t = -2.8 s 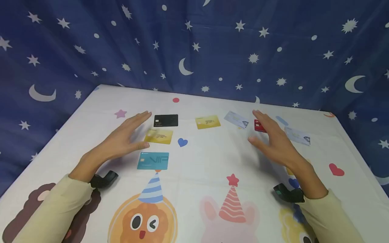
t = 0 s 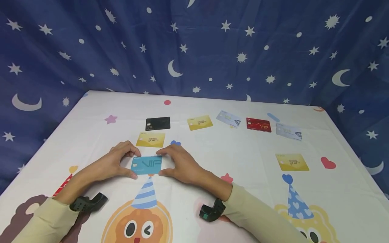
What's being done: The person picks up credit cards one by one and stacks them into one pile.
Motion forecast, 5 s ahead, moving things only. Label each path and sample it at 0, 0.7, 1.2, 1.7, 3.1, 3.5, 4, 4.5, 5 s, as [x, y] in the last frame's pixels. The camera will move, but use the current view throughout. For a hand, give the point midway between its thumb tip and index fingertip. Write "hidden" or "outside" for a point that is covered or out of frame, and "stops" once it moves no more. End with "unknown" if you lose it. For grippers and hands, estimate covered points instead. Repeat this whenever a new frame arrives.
teal VIP card: [146, 165] [146, 166] [147, 166] [147, 161] [172, 143] [183, 143] [194, 142] [202, 144] [206, 144]
left hand: [139, 167] [139, 167] [138, 167] [138, 161] [159, 144] [170, 143] [181, 142] [191, 144] [196, 144]
right hand: [158, 163] [155, 165] [155, 164] [155, 161] [184, 143] [195, 143] [205, 143] [214, 142] [217, 143]

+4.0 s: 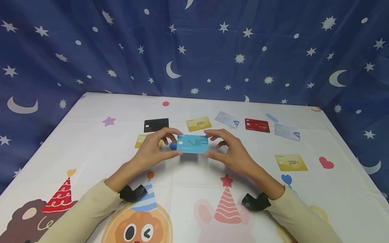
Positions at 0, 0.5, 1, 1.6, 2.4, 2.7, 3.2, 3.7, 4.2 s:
teal VIP card: [193, 144] [201, 146] [205, 145] [207, 148] stops
left hand: [180, 144] [191, 145] [195, 146] stops
right hand: [204, 144] [214, 144] [216, 145] [218, 148] stops

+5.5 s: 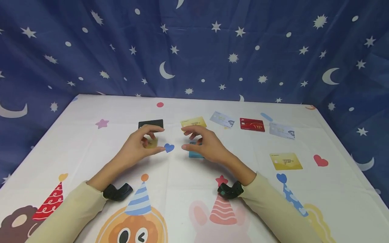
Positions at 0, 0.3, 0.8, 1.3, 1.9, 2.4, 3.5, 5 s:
left hand: [164, 140] [152, 139] [136, 136] [133, 139] [134, 140] stops
right hand: [182, 139] [176, 142] [162, 144] [156, 143] [156, 143] [154, 143] [151, 144] [151, 146]

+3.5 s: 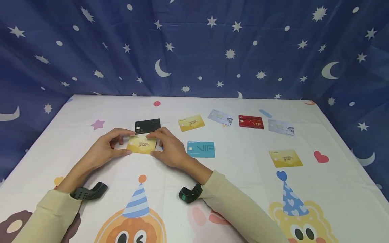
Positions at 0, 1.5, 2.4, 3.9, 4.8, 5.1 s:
yellow VIP card: [142, 144] [141, 144] [158, 140] [196, 144] [201, 148] [201, 148]
left hand: [132, 143] [131, 142] [148, 139] [187, 142] [191, 146] [191, 147]
right hand: [148, 145] [148, 146] [167, 141] [205, 145] [209, 149] [209, 150]

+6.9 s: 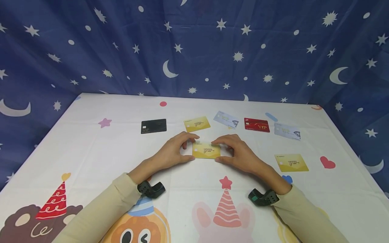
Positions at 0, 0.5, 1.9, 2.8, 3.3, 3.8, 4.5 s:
left hand: [196, 148] [196, 148] [193, 144] [148, 124] [141, 123] [142, 126] [143, 126]
right hand: [214, 153] [214, 153] [209, 143] [172, 130] [162, 128] stops

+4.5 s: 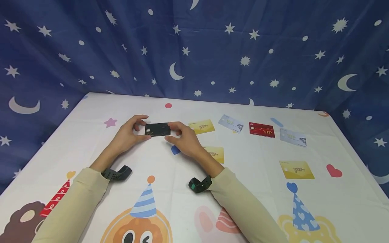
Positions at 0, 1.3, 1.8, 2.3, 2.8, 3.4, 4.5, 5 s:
black VIP card: [157, 130] [159, 131] [158, 132] [158, 130] [159, 129] [164, 128] [190, 137] [202, 145]
left hand: [148, 127] [150, 129] [152, 131] [152, 129] [152, 128] [154, 125] [177, 134] [190, 140]
right hand: [167, 131] [167, 131] [167, 131] [167, 130] [167, 131] [172, 128] [200, 138] [213, 145]

